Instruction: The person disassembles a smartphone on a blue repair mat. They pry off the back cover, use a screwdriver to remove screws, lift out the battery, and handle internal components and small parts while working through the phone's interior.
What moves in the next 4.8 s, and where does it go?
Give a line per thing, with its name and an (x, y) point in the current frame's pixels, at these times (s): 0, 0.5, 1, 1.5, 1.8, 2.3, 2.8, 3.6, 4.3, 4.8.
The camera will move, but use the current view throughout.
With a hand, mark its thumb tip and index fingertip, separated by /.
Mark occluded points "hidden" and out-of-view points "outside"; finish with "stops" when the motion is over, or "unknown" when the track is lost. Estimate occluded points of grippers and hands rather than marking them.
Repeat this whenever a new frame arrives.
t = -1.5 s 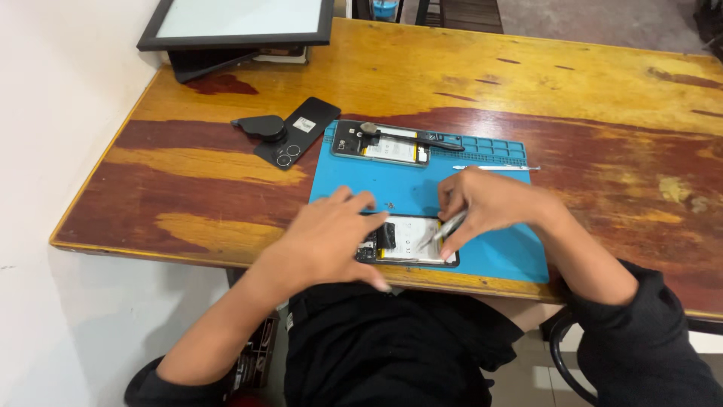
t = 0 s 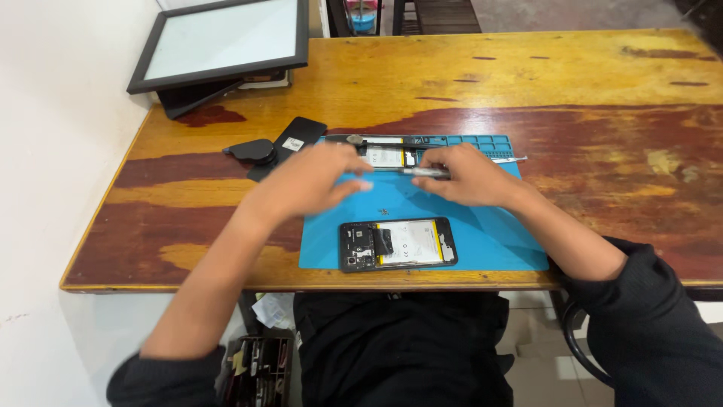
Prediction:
silver precision screwdriver: (423, 172) (429, 140) (434, 134) (435, 133) (435, 135) (436, 136) (422, 138) stops
left hand: (365, 186)/(366, 174) (380, 145)/(367, 135) (359, 194)/(362, 179) (377, 191)/(372, 184) (371, 195)/(372, 187) (378, 155)/(372, 156) (368, 123)/(368, 132) (377, 122)/(377, 141) (378, 126)/(379, 144) (382, 131)/(380, 148)
right hand: (416, 185)/(426, 179) (422, 148)/(430, 137) (426, 143)/(430, 132) (429, 141)/(431, 130) (430, 140)/(431, 130) (430, 144)/(431, 131) (421, 145)/(422, 130) (419, 145)/(423, 133) (420, 147)/(422, 135) (419, 146)/(424, 129)

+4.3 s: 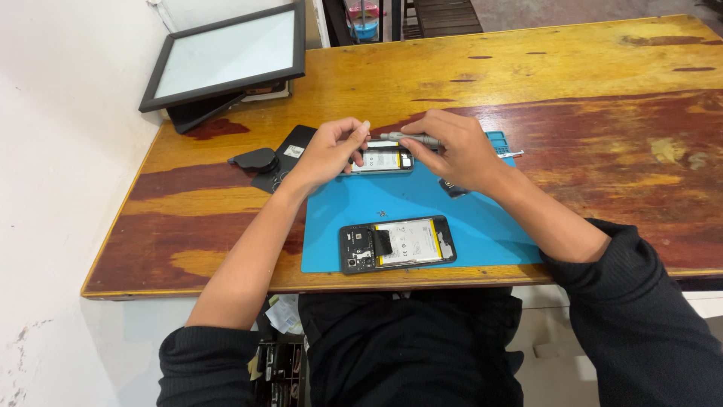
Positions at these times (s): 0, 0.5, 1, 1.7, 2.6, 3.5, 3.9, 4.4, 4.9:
silver precision screwdriver: (408, 137) (408, 137) (418, 132) (432, 200) (433, 199) (443, 200) (447, 200) (444, 201) (466, 199)
left hand: (366, 126)/(369, 143) (370, 131)/(370, 147) (400, 179)/(395, 173) (424, 221)/(425, 216) (419, 214)/(426, 215) (386, 178)/(388, 170) (385, 180)/(388, 172) (398, 199)/(395, 192) (409, 184)/(402, 179)
right hand: (404, 143)/(406, 132) (404, 143)/(407, 126) (412, 143)/(434, 97) (435, 207)/(444, 181) (437, 207)/(443, 179) (444, 207)/(454, 178) (451, 210)/(462, 179) (443, 212)/(456, 182) (461, 208)/(496, 185)

